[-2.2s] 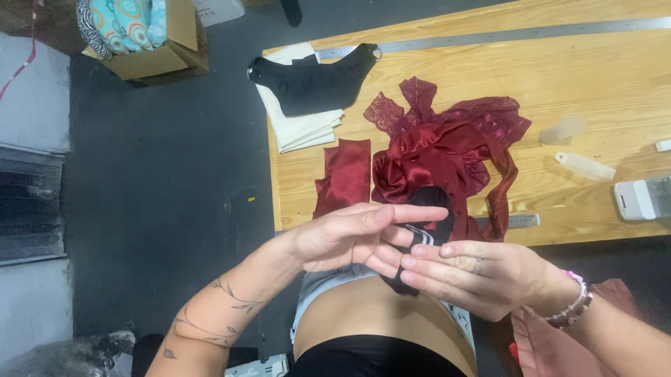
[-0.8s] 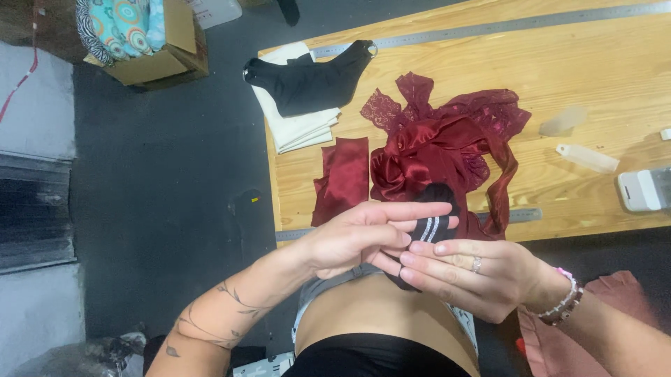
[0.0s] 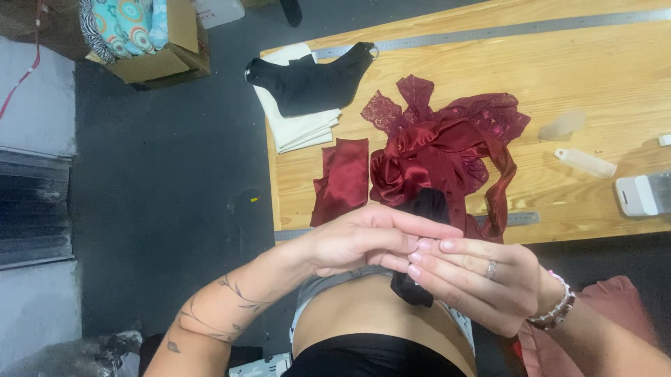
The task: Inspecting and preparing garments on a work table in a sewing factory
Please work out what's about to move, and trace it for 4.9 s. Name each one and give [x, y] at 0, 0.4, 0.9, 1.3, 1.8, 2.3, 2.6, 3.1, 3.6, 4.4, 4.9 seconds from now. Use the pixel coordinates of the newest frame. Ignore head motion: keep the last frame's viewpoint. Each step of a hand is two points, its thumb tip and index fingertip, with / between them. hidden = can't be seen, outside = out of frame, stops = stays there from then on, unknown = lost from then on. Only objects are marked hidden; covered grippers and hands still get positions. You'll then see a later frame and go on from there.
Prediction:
black underwear with white-striped straps: [419, 246] [431, 251] [430, 263] [433, 263] [435, 258] [436, 230] [439, 214] [427, 210] [431, 205] stops
left hand: [419, 247]/[455, 233] [424, 245]/[468, 239] [432, 259]/[468, 238] [435, 272]/[473, 243] [436, 267]/[477, 237] [436, 231]/[471, 186] [435, 203]/[448, 160] [415, 192]/[405, 166] [416, 200]/[416, 185] [423, 220]/[421, 197] [422, 226]/[426, 198]
right hand: [437, 286]/[416, 269] [450, 320]/[416, 283] [431, 309]/[412, 295] [434, 315]/[414, 298] [435, 308]/[415, 294] [464, 246]/[469, 234] [424, 247]/[432, 237] [449, 253]/[453, 239] [426, 239]/[429, 223] [427, 233]/[436, 226] [426, 237]/[447, 228]

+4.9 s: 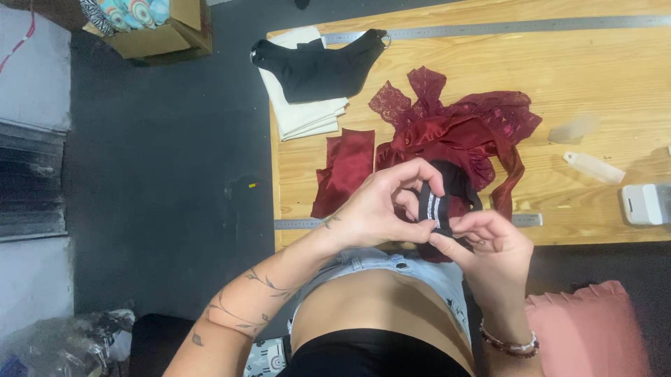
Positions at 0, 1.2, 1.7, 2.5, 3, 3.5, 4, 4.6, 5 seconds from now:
black underwear with white-striped straps: [443, 203] [441, 206] [442, 206] [424, 194] [437, 187] [476, 174] [486, 172] [478, 175] [464, 178]
left hand: [432, 227]/[438, 199] [438, 245]/[442, 193] [434, 243]/[441, 188] [441, 222]/[441, 210] [472, 238]/[465, 208] [530, 191]/[530, 179] [568, 183]/[557, 175] [529, 182]/[518, 177] [521, 191]/[510, 185]
right hand: [432, 237]/[454, 229] [441, 239]/[452, 230] [444, 231]/[451, 220] [451, 224]/[460, 212] [473, 215]/[479, 205] [527, 192]/[528, 181] [552, 184]/[549, 173] [560, 189]/[559, 180] [514, 185]/[515, 184]

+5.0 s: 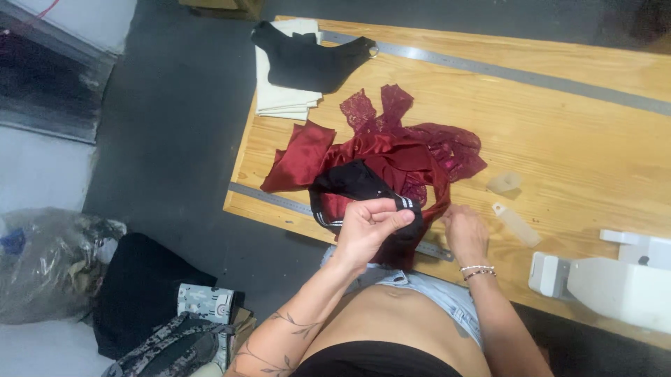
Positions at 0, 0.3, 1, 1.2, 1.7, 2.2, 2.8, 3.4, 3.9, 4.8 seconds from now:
right hand: [441, 219]/[443, 217] [440, 221]/[443, 219] [443, 216]/[452, 211] [431, 214]/[438, 209] [426, 218]/[434, 220] [415, 213]/[422, 223] [419, 212]/[425, 206] [416, 213]/[420, 204] [429, 207]/[430, 201] [428, 214]/[437, 202]

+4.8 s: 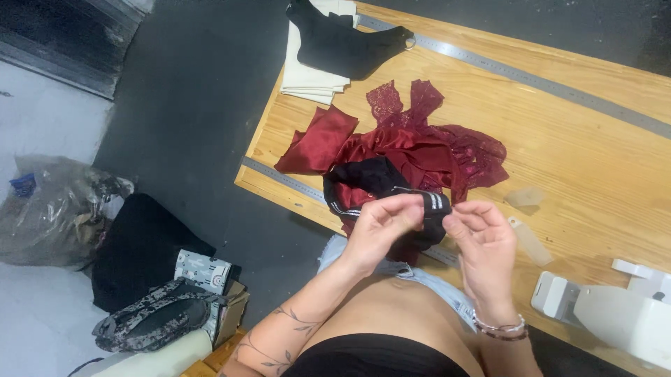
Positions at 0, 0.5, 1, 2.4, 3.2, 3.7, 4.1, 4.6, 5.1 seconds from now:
black underwear with white-striped straps: [383, 188] [383, 192] [393, 203] [397, 193] [359, 166] [338, 121] [313, 21] [339, 59] [335, 34]
dark red satin garment with lace trim: [413, 156] [413, 156] [413, 156] [413, 156] [413, 156] [413, 156] [413, 156] [413, 156] [390, 131]
left hand: [423, 218]/[427, 198] [427, 230]/[427, 208] [422, 252]/[420, 236] [280, 186]/[280, 190] [256, 139]/[285, 136] [241, 89]/[252, 86] outside [280, 46]/[279, 51] [344, 130]/[349, 125]
right hand: [446, 215]/[457, 205] [457, 220]/[443, 209] [471, 207]/[459, 181] [593, 186]/[608, 138] [486, 139]/[469, 125] [456, 108]/[456, 92] [413, 25]/[419, 11] [403, 73]/[415, 68] [464, 168]/[465, 179]

